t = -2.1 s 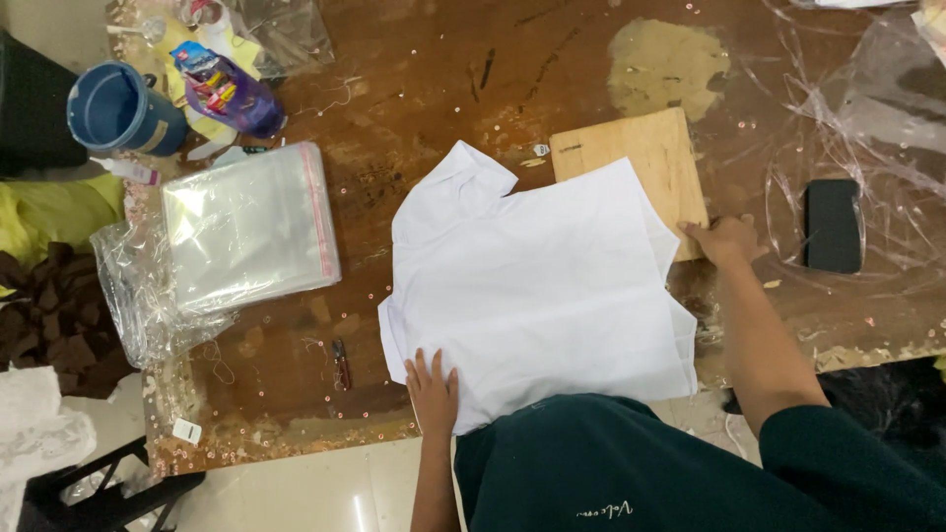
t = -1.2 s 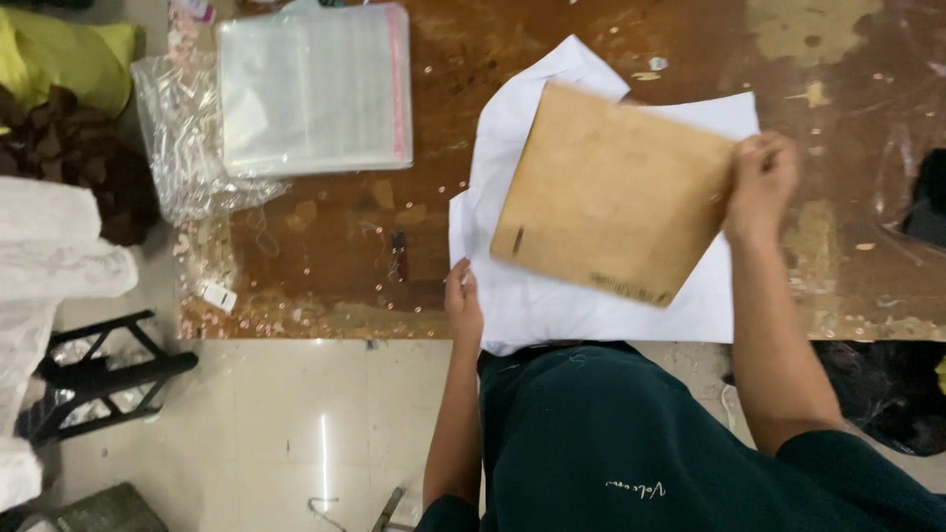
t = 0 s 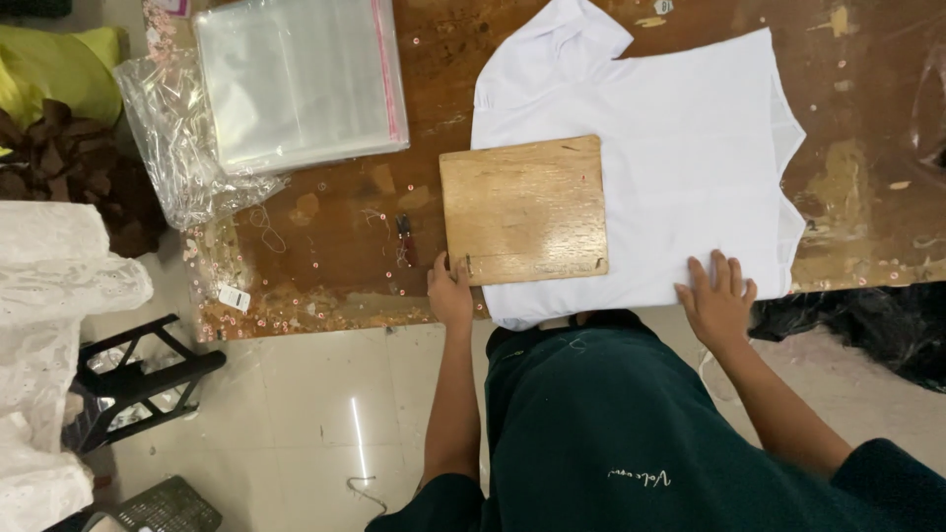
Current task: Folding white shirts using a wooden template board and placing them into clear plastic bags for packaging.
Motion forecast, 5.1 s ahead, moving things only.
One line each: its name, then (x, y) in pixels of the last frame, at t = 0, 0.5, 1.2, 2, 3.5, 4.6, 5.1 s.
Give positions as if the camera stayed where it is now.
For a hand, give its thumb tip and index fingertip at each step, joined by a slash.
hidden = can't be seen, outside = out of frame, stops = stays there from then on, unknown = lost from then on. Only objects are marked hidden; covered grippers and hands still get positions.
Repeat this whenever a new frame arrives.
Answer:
white short-sleeved shirt: (643, 177) (638, 167) (662, 179) (654, 162) (646, 152) (632, 192) (639, 193)
wooden template board: (523, 211) (461, 212) stops
left hand: (461, 265)/(442, 255) (522, 330)/(500, 319) (530, 281)/(530, 279) (571, 273)/(570, 244) (510, 109)/(514, 113) (551, 230)/(536, 204) (582, 200)/(573, 172)
right hand: (680, 288)/(691, 262) (712, 300)/(702, 302) (774, 260)/(770, 240) (639, 277)/(638, 245) (746, 103)/(748, 91) (604, 171)/(618, 143) (691, 147)/(699, 119)

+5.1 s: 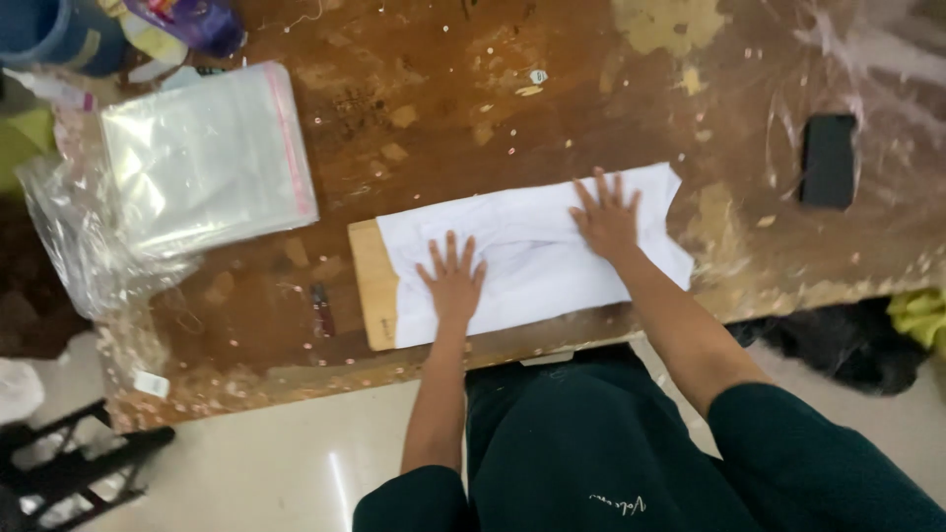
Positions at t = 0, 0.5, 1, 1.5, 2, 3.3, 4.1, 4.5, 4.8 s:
white short-sleeved shirt: (532, 254) (534, 254) (523, 245) (437, 276) (435, 270) (478, 238) (476, 222) (483, 234) (495, 257)
wooden template board: (374, 284) (374, 284) (374, 284) (374, 284) (373, 280) (560, 283) (648, 300) (687, 201) (632, 106)
left hand: (482, 264)/(470, 239) (649, 298)/(640, 257) (649, 273)/(652, 247) (406, 333)/(412, 324) (403, 332)/(402, 346) (449, 281)/(443, 263) (475, 225)/(468, 203) (533, 285)/(526, 259) (485, 306)/(462, 293)
right hand: (572, 209)/(578, 182) (649, 176)/(655, 145) (628, 167)/(621, 155) (386, 208)/(395, 216) (418, 221)/(415, 206) (564, 289)/(565, 286) (727, 309)/(727, 309) (732, 244)/(724, 237) (611, 216)/(615, 215)

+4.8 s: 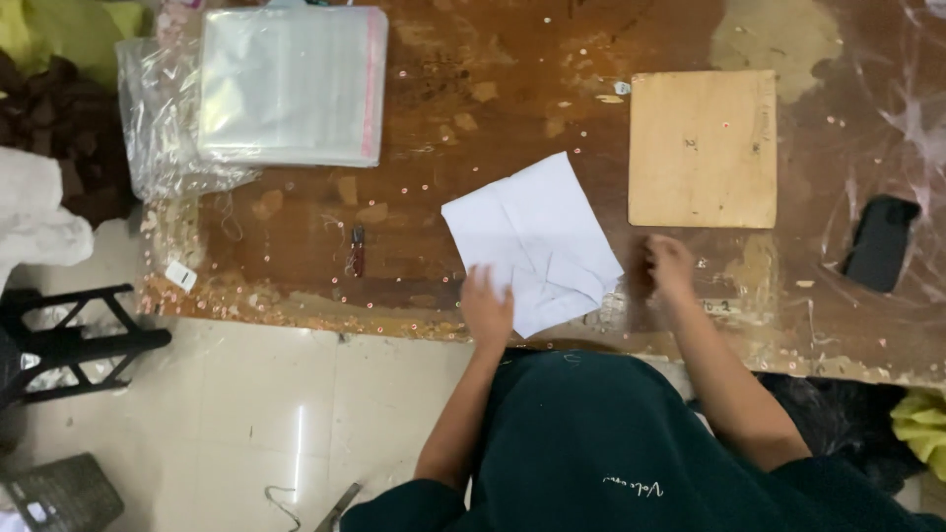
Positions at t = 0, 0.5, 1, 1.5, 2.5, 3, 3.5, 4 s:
white short-sleeved shirt: (535, 244) (534, 258) (526, 217) (525, 226) (603, 248) (656, 276) (607, 282) (574, 246)
clear plastic bag: hidden hidden hidden (274, 55) (464, 185) (486, 220) (496, 206) (556, 208)
left hand: (512, 287)/(494, 268) (515, 301)/(487, 300) (547, 268)/(542, 247) (357, 136)/(354, 134) (495, 274)/(488, 270) (560, 289)/(558, 257) (549, 235)/(569, 224) (626, 300)/(646, 282)
right hand: (655, 236)/(658, 237) (579, 253)/(584, 239) (517, 227)/(525, 229) (524, 228)/(536, 234) (605, 254)/(612, 263) (652, 283)/(659, 291) (623, 315)/(619, 302) (582, 276)/(591, 268)

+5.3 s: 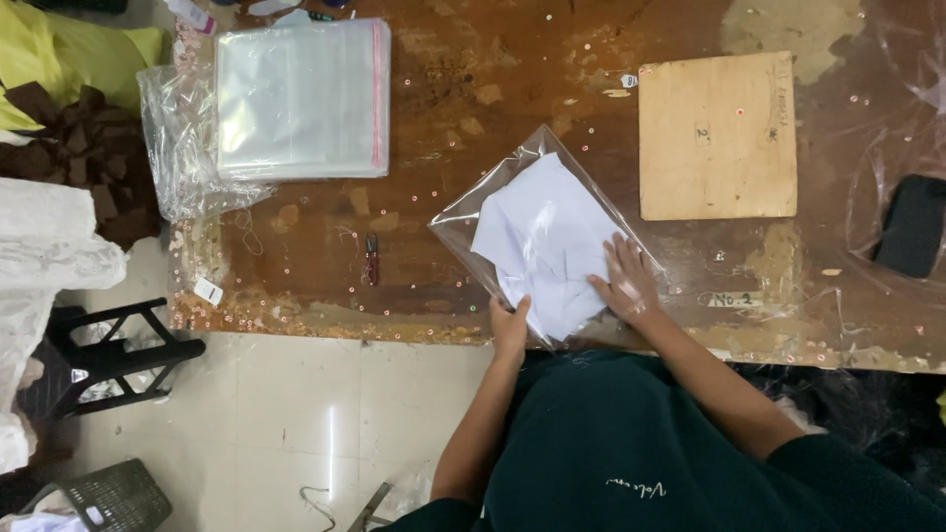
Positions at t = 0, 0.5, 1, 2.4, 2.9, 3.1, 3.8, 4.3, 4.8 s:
white short-sleeved shirt: (550, 244) (569, 218) (569, 214) (565, 205) (576, 204) (574, 195) (573, 197) stops
clear plastic bag: (547, 236) (571, 207) (569, 206) (561, 198) (579, 207) (577, 203) (576, 205) (572, 206) (565, 209)
left hand: (532, 292)/(496, 288) (625, 294)/(624, 260) (597, 271)/(607, 257) (569, 282)/(574, 258) (554, 313)/(546, 280) (553, 314)/(536, 280) (543, 319)/(542, 304) (530, 295)/(534, 295) (494, 283)/(502, 289)
right hand: (589, 281)/(603, 244) (605, 274)/(579, 277) (609, 274)/(609, 258) (565, 169)/(593, 143) (572, 274)/(576, 245) (572, 263)/(576, 234) (547, 329)/(545, 323) (558, 326)/(561, 322) (936, 330)/outside

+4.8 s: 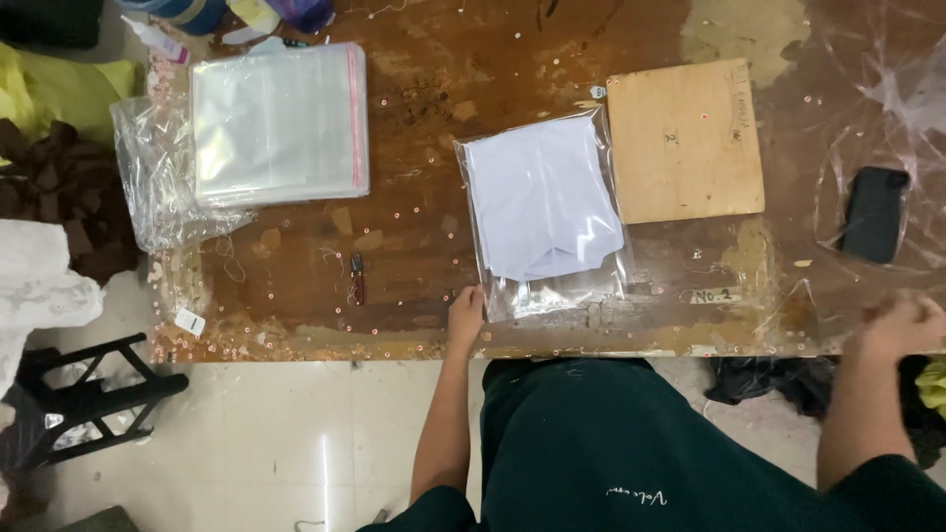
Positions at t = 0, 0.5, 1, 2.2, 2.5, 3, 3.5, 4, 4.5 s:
white short-sleeved shirt: (542, 199) (545, 204) (540, 217) (536, 219) (529, 255) outside hidden hidden hidden
clear plastic bag: (542, 211) (545, 213) (538, 214) (535, 216) (528, 252) outside hidden hidden hidden
left hand: (478, 287)/(486, 293) (494, 316)/(501, 308) (485, 289)/(483, 290) (527, 313)/(521, 278) (565, 335)/(574, 321) (533, 298)/(539, 288) (542, 293)/(549, 282) (550, 323)/(553, 296) (551, 377)/(572, 349)
right hand: (901, 308)/(913, 321) (631, 284)/(617, 276) (627, 260)/(634, 276) (600, 282)/(604, 248) (558, 207)/(562, 178) outside (570, 213)/(571, 191) (558, 302)/(551, 280) (556, 364)/(572, 343)

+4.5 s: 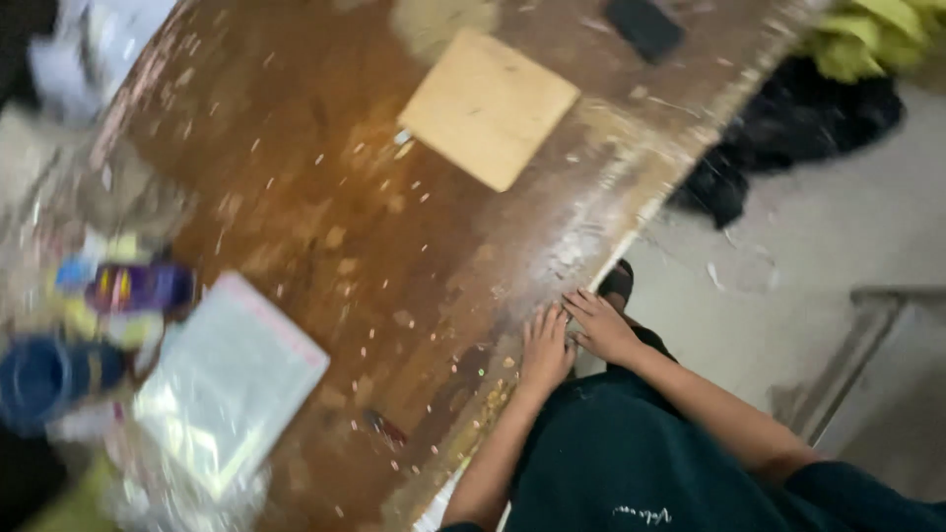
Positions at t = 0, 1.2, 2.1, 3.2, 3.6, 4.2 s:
white short-sleeved shirt: hidden outside outside (766, 343) (688, 188) (484, 275)
left hand: (575, 347)/(566, 312) outside outside (647, 344)/(646, 342) (605, 302)/(597, 306) (463, 387)/(432, 395)
right hand: (570, 334)/(564, 308) outside outside (908, 345)/(901, 344) (708, 74)/(696, 63) (527, 276)/(512, 255)

